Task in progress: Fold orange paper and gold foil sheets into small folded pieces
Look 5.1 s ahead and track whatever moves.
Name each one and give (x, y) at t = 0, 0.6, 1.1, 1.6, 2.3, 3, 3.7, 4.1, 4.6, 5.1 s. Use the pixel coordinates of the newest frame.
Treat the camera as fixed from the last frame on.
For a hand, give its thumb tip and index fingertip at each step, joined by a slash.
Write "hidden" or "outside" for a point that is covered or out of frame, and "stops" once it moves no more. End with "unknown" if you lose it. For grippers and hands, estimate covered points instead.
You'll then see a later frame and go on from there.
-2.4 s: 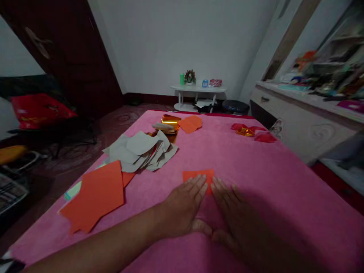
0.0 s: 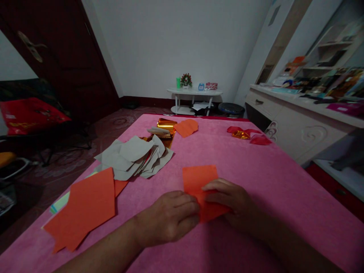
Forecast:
small square sheet of orange paper: (202, 193) (205, 187) (201, 190) (201, 188) stops
left hand: (196, 216)/(202, 214) (192, 196)/(196, 205) (196, 202)/(193, 206) (191, 197)/(189, 206) (188, 198)/(188, 204) (187, 197)/(186, 203) (197, 197)/(204, 191) (208, 206)/(210, 205) (182, 210)/(197, 200) (214, 252)/(208, 206)
right hand: (219, 205)/(204, 203) (224, 199)/(213, 196) (216, 201)/(218, 206) (220, 197)/(220, 202) (223, 197)/(227, 204) (222, 197)/(225, 202) (223, 196)/(223, 197) (216, 203)/(204, 194) (213, 234)/(211, 200) (214, 238)/(217, 203)

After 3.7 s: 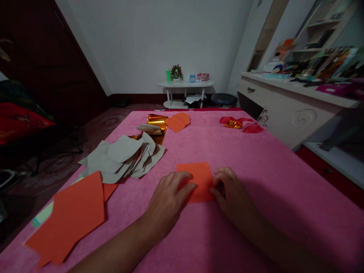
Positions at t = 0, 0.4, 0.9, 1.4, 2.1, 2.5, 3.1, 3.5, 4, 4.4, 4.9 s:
small square sheet of orange paper: (196, 182) (194, 179) (194, 182) (194, 182) (194, 182) (194, 183) (194, 183) (194, 182) (191, 175) (191, 181) (210, 179)
left hand: (190, 193)/(197, 186) (201, 200)/(204, 198) (176, 208)/(190, 195) (209, 246)/(202, 200) (200, 240)/(196, 201) (245, 268)/(226, 196) (187, 257)/(185, 202) (183, 216)/(193, 198) (192, 189)/(192, 189) (184, 186)/(188, 187) (163, 160)/(165, 169)
right hand: (216, 188)/(216, 189) (210, 196)/(198, 188) (209, 227)/(205, 194) (210, 230)/(211, 196) (205, 254)/(207, 199) (212, 242)/(208, 200) (205, 239)/(207, 194) (221, 209)/(204, 189) (202, 185)/(197, 190) (205, 184)/(199, 187) (222, 162)/(229, 178)

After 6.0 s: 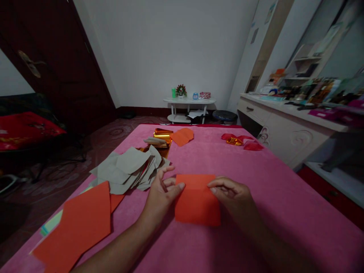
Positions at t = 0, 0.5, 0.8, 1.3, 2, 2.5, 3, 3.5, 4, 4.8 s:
small square sheet of orange paper: (197, 199) (198, 199) (198, 200) (198, 199) (197, 197) (199, 195) (197, 184) (201, 194) (202, 195) (204, 199)
left hand: (185, 183)/(176, 168) (194, 200)/(193, 181) (192, 195)/(191, 184) (193, 199)/(191, 191) (191, 196)/(189, 187) (187, 192)/(189, 194) (186, 191)/(188, 191) (191, 198)/(196, 197) (189, 201)/(195, 200) (185, 195)/(192, 196)
right hand: (211, 188)/(210, 189) (205, 202)/(200, 184) (205, 199)/(202, 182) (205, 197)/(203, 190) (205, 196)/(202, 187) (210, 194)/(207, 187) (213, 192)/(211, 195) (212, 195)/(214, 197) (213, 193)/(214, 192) (218, 188)/(219, 189)

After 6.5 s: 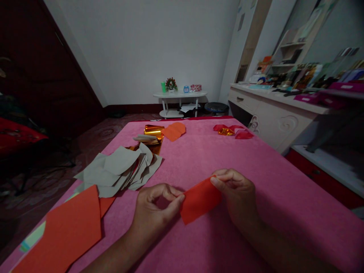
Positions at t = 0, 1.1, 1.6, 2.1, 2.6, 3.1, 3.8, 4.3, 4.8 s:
small square sheet of orange paper: (200, 199) (195, 201) (194, 200) (193, 201) (193, 197) (194, 199) (193, 201) (187, 191) (188, 194)
left hand: (183, 195)/(177, 207) (185, 194)/(193, 189) (181, 189)/(184, 192) (179, 191)/(187, 192) (209, 201)/(210, 197) (182, 209)/(182, 189) (186, 196)/(179, 184) (173, 179)/(174, 178) (179, 183)/(177, 185)
right hand: (212, 179)/(217, 182) (204, 181)/(202, 184) (203, 181)/(197, 186) (200, 191)/(197, 193) (211, 190)/(207, 195) (209, 185)/(206, 190) (200, 192)/(199, 180) (198, 180)/(195, 177) (195, 182)/(193, 185)

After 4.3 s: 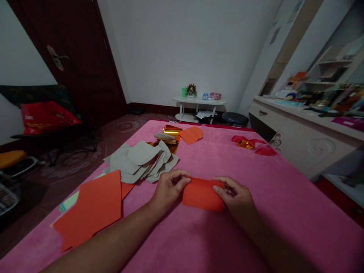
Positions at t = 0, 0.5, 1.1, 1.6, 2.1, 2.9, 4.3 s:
small square sheet of orange paper: (203, 194) (204, 197) (205, 204) (201, 198) (204, 203) (206, 195) (206, 225)
left hand: (191, 179)/(192, 179) (196, 185)/(194, 186) (201, 188)/(202, 193) (196, 184)/(198, 190) (199, 190)/(202, 194) (200, 184)/(196, 192) unknown
right hand: (215, 186)/(212, 182) (213, 187)/(210, 189) (211, 192)/(206, 195) (221, 189)/(217, 192) (212, 190)/(211, 196) (217, 186)/(218, 188) (210, 206)/(215, 218)

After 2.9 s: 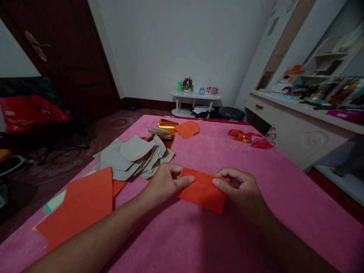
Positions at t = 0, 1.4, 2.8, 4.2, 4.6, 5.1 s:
small square sheet of orange paper: (202, 190) (202, 221) (211, 176) (209, 184) (209, 185) (200, 184)
right hand: (213, 180)/(215, 183) (206, 201)/(212, 213) (226, 170)/(226, 177) (223, 169)/(211, 166) (212, 183)/(209, 177) (215, 178)/(215, 167)

